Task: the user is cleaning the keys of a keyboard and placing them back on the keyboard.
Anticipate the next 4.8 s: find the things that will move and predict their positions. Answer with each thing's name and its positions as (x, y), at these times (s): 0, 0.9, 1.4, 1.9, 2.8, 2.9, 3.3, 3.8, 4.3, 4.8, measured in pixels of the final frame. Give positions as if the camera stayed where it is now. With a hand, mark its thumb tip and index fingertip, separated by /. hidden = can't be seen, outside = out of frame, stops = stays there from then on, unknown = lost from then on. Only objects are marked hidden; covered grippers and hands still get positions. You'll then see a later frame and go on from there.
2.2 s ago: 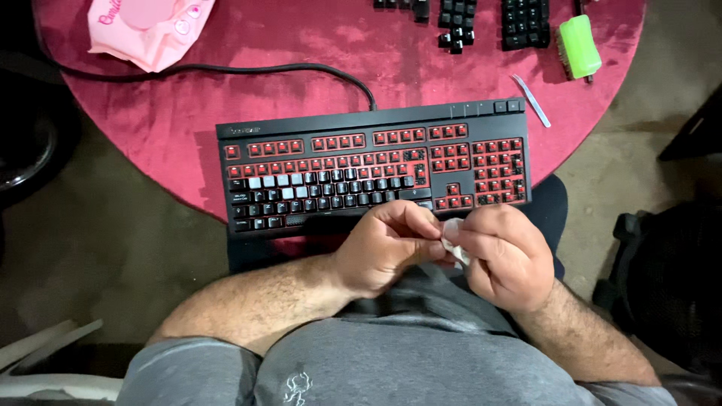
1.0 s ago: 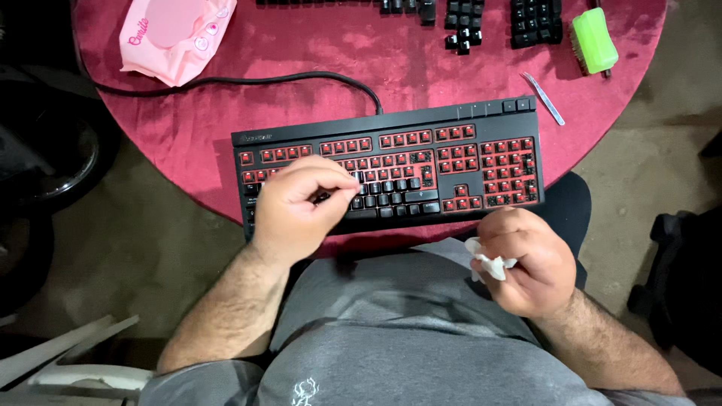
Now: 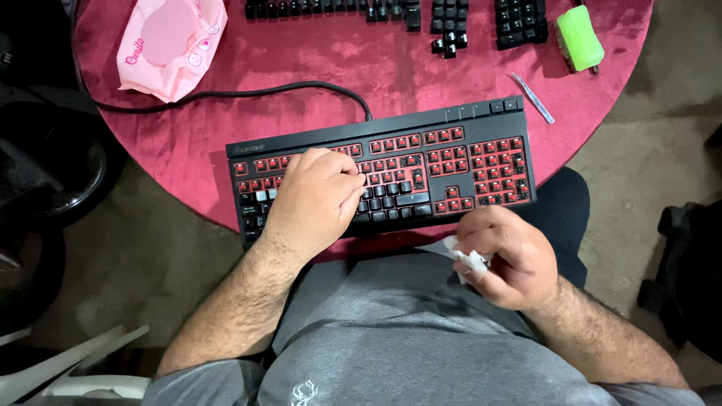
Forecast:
white wet wipe: (468, 258) (459, 248) (463, 240) (475, 226) (475, 223) (484, 222) (456, 249) (460, 234) (541, 217) (546, 202)
black keycap: hidden hidden hidden hidden outside outside outside outside (369, 14) (367, 28)
left hand: (362, 182)/(361, 188) (360, 178)/(355, 181) (365, 185)/(361, 187) (386, 197)/(379, 185) (419, 227)/(414, 219) (418, 225)/(412, 218) (435, 226)/(432, 221) (440, 235)/(437, 233) (366, 44)/(375, 26) (367, 40)/(362, 29)
right hand: (456, 265)/(456, 250) (466, 257)/(456, 236) (481, 240)/(470, 219) (495, 237)/(509, 202) (539, 223)/(567, 210) (559, 216)/(586, 206) (509, 291)/(458, 213) (588, 255)/(529, 157) (558, 243)/(524, 186) (579, 214)/(541, 183)

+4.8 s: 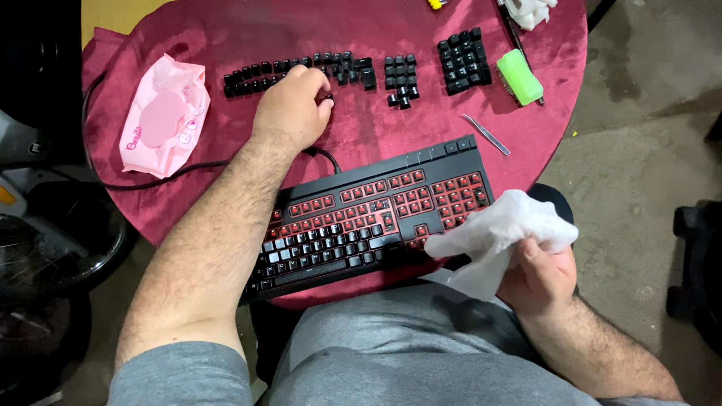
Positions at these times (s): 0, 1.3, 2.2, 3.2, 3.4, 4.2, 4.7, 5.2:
white wet wipe: (499, 235) (445, 294) (491, 241) (408, 263) (407, 256) (405, 244) (418, 263) (413, 267)
black keycap: (324, 96) hidden (402, 278) hidden hidden hidden hidden hidden
left hand: (329, 102)/(324, 94) (438, 304)/(431, 281) (401, 274)/(398, 254) (420, 296)/(408, 252) (424, 294)/(411, 263) (423, 288)/(406, 256) (422, 293)/(413, 273) (425, 306)/(412, 274)
right hand: (526, 245)/(494, 216) (423, 299)/(429, 282) (512, 210)/(510, 190) (421, 290)/(404, 269) (423, 293)/(406, 278) (423, 285)/(405, 272) (414, 314)/(415, 298) (417, 305)/(422, 289)

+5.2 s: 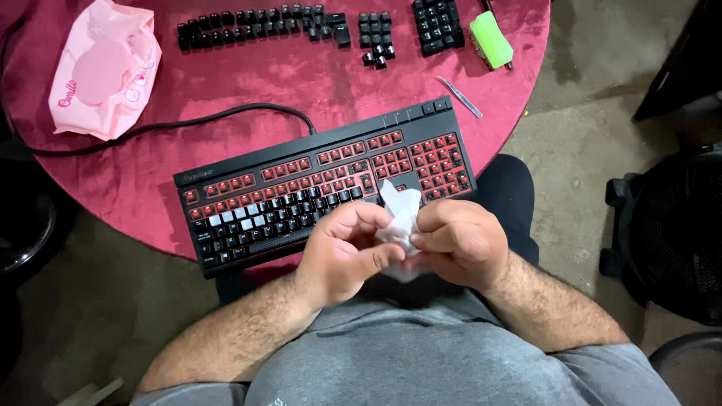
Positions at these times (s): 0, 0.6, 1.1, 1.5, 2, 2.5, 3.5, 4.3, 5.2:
white wet wipe: (399, 220) (395, 211) (394, 216) (392, 212) (384, 210) (393, 217) (396, 224) (421, 205) (411, 221)
black keycap: hidden hidden hidden hidden hidden hidden hidden (396, 220) (314, 190)
left hand: (412, 256)/(398, 228) (401, 234)/(391, 214) (402, 241)/(388, 216) (404, 240)/(395, 217) (388, 232)/(374, 215) (399, 238)/(390, 223) (408, 239)/(397, 229) (395, 240)/(393, 219) (316, 192)/(315, 184)
right hand: (404, 257)/(409, 241) (397, 243)/(388, 227) (409, 239)/(398, 232) (405, 234)/(397, 229) (394, 241)/(390, 229) (390, 246)/(394, 240) (395, 254)/(396, 235) (444, 198)/(452, 196) (432, 219)/(433, 213)

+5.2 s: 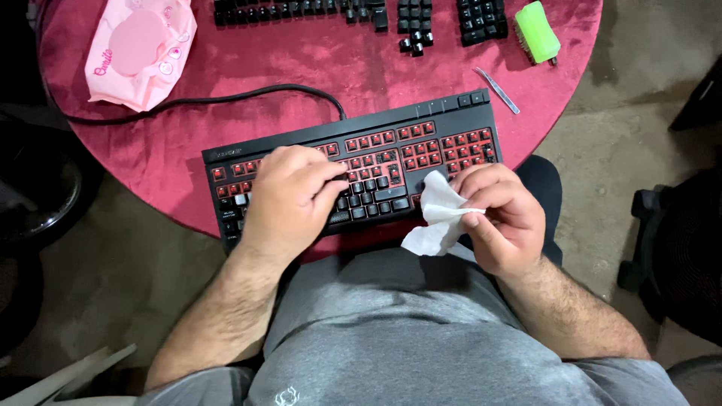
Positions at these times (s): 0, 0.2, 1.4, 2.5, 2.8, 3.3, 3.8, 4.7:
white wet wipe: (440, 214) (430, 229) (430, 228) (428, 229) (430, 226) (432, 221) (443, 210) (451, 199)
black keycap: (329, 6) (329, 6) (329, 6) (329, 6) (329, 6) (329, 6) (349, 35) (435, 214)
left hand: (344, 177)/(344, 170) (355, 177)/(353, 176) (353, 182)/(348, 186) (353, 184)/(345, 185) (353, 184)/(346, 178) (340, 68)/(345, 38) (343, 47)/(343, 36) (452, 232)/(442, 212)
right hand: (463, 214)/(463, 208) (451, 223)/(452, 217) (450, 223)/(453, 217) (448, 223)/(449, 219) (451, 218)/(451, 215) (457, 212)/(459, 212) (469, 200)/(472, 201) (470, 192)/(478, 190)

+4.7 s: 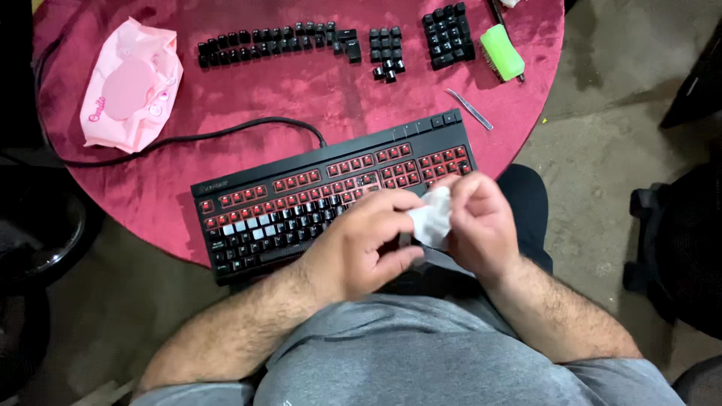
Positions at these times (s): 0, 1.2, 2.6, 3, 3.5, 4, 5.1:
white wet wipe: (431, 218) (423, 223) (392, 224) (401, 250) (405, 244) (401, 263) (397, 269)
black keycap: (406, 238) (390, 241) hidden hidden hidden hidden hidden
left hand: (428, 253)/(418, 233) (396, 245)/(393, 229) (406, 265)/(397, 203) (406, 261)/(403, 238) (413, 243)/(411, 233) (407, 249)/(399, 260) (408, 252)/(405, 266)
right hand: (448, 211)/(456, 207) (442, 206)/(440, 199) (419, 251)/(411, 234) (412, 252)/(403, 251) (410, 250)/(404, 234) (395, 264)/(393, 238) (397, 272)/(399, 259)

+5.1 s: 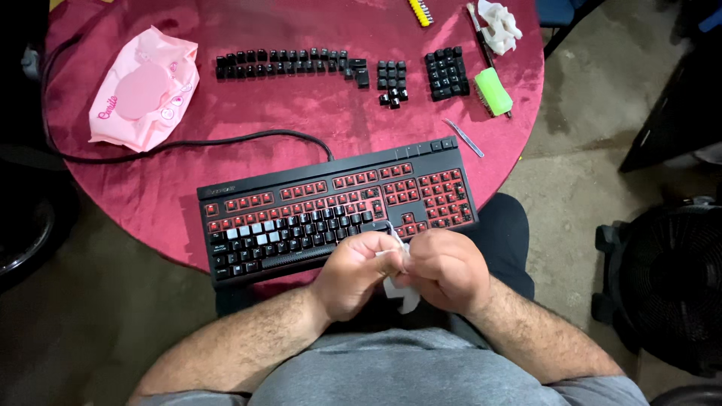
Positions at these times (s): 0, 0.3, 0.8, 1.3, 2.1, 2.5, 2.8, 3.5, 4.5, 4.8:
left hand: (410, 257)/(406, 272) (402, 258)/(401, 267) (402, 265)/(397, 274) (401, 264)/(397, 275) (409, 267)/(402, 282) (406, 292)/(400, 291) (412, 281)/(405, 292) (414, 290)/(413, 270) (403, 266)/(397, 278) (395, 274)/(405, 263)
right hand: (398, 276)/(400, 265) (391, 284)/(397, 265) (397, 277)/(394, 261) (403, 276)/(396, 261) (404, 280)/(407, 266) (398, 300)/(398, 280) (400, 289)/(403, 280) (404, 274)/(402, 260) (401, 270)/(397, 266) (409, 268)/(400, 265)

